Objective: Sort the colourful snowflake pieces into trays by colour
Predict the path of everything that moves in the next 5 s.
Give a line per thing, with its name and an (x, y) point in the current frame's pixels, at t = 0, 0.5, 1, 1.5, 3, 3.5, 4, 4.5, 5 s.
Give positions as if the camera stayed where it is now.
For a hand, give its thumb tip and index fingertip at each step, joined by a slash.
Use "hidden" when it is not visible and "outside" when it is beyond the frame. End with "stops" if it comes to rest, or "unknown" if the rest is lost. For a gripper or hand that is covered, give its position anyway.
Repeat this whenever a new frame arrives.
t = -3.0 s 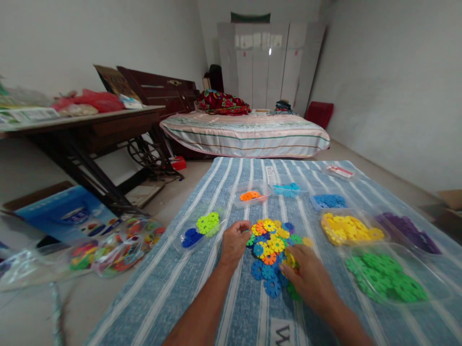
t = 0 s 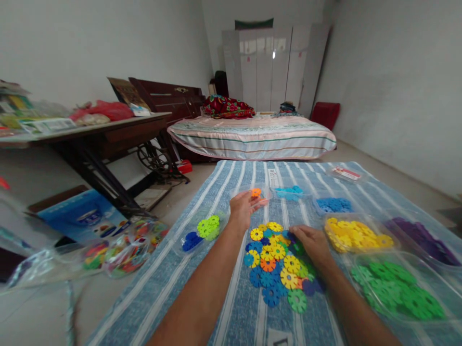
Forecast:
yellow snowflake piece: (256, 234) (257, 234) (254, 226) (269, 223) hidden hidden hidden hidden hidden
orange snowflake piece: hidden hidden (256, 238) hidden hidden (256, 235) (252, 194) (248, 193) (248, 193)
left hand: (253, 196)/(255, 197) (258, 239)/(256, 234) (255, 231)/(253, 227) (267, 222)/(266, 226) (290, 243)/(295, 253) (253, 240)/(250, 233) (248, 201)/(247, 195) (260, 240)/(259, 241) (258, 244)/(260, 243)

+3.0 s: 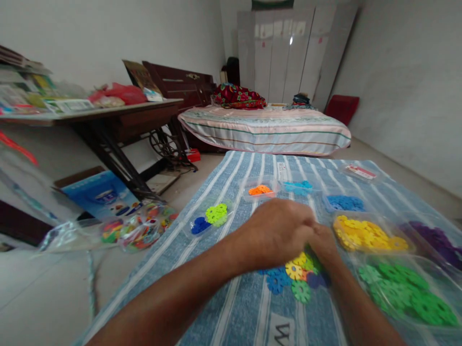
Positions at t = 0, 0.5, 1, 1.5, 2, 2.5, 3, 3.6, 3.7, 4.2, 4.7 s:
orange snowflake piece: hidden (262, 224) (260, 184) (257, 182) (257, 182) (257, 182) (257, 182) hidden hidden hidden hidden
dark blue snowflake piece: hidden hidden hidden hidden hidden hidden (267, 228) (267, 228) (267, 228) (268, 227) (235, 206)
left hand: (301, 233)/(306, 242) (258, 228)/(256, 222) (256, 190)/(255, 184) (266, 229)/(264, 230) (264, 232)/(266, 231) (268, 232)/(267, 230) (263, 221)/(262, 220) (264, 213)/(261, 213) (268, 228)/(263, 225) (267, 229)/(264, 229) (236, 209)/(233, 210)

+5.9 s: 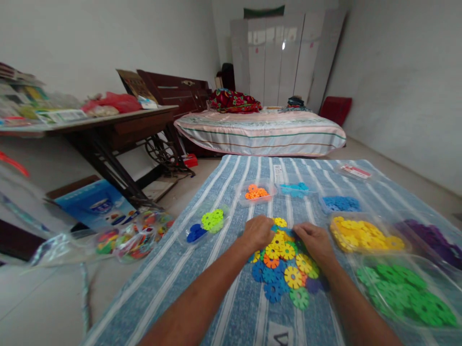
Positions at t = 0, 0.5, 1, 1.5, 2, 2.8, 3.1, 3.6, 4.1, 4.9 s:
small yellow snowflake piece: (266, 222) (266, 222) (266, 222) (266, 222) (266, 222) (270, 219) (269, 220) (268, 222) (309, 218) hidden
left hand: (271, 233)/(272, 231) (269, 233)/(270, 233) (263, 225)/(262, 230) (196, 223)/(196, 229) (231, 222)/(233, 226) (267, 218)/(267, 218) (273, 225)/(274, 223) (267, 221)/(268, 219) (312, 214)/(309, 211) (273, 224)/(272, 223)

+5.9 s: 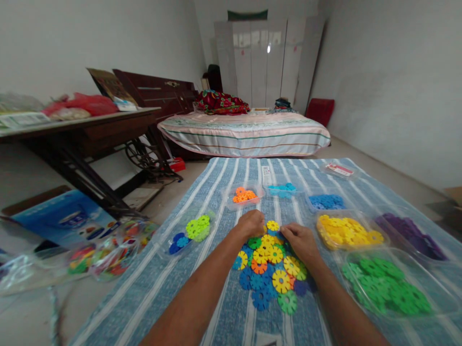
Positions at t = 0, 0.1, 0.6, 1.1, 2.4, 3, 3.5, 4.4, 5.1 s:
yellow snowflake piece: (242, 259) (242, 259) (242, 259) (243, 260) (242, 249) (266, 225) hidden hidden hidden
left hand: (260, 232)/(261, 231) (257, 231)/(257, 229) (299, 212)/(299, 207) (240, 269)/(238, 261) (234, 251)/(236, 253) (267, 228)/(268, 232) (288, 214)/(290, 216) (276, 229)/(270, 223) (313, 206)/(311, 203)

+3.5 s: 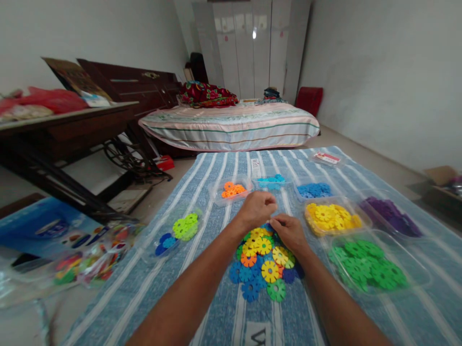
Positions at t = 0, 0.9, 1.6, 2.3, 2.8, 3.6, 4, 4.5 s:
left hand: (274, 207)/(277, 209) (265, 222)/(259, 217) (298, 197)/(297, 195) (257, 221)/(257, 217) (261, 211)/(261, 211) (243, 239)/(247, 237) (238, 232)/(240, 233) (239, 232)/(241, 236)

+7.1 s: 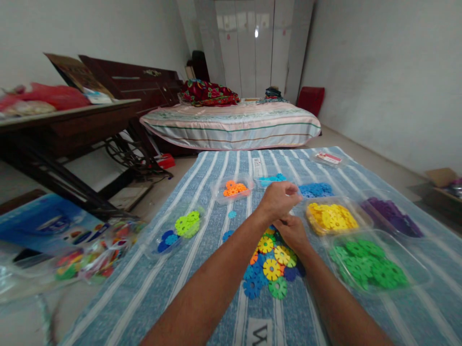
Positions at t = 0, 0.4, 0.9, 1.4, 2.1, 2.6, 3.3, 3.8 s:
yellow snowflake piece: hidden (263, 231) (261, 230) (283, 214) hidden hidden hidden hidden
yellow snowflake piece: hidden hidden hidden hidden hidden hidden (257, 217) (304, 198)
left hand: (299, 200)/(299, 194) (258, 233)/(256, 231) (259, 235)/(257, 231) (282, 217)/(279, 217) (263, 231)/(260, 233) (271, 233)/(266, 229) (261, 218)/(257, 219) (303, 199)/(301, 193)

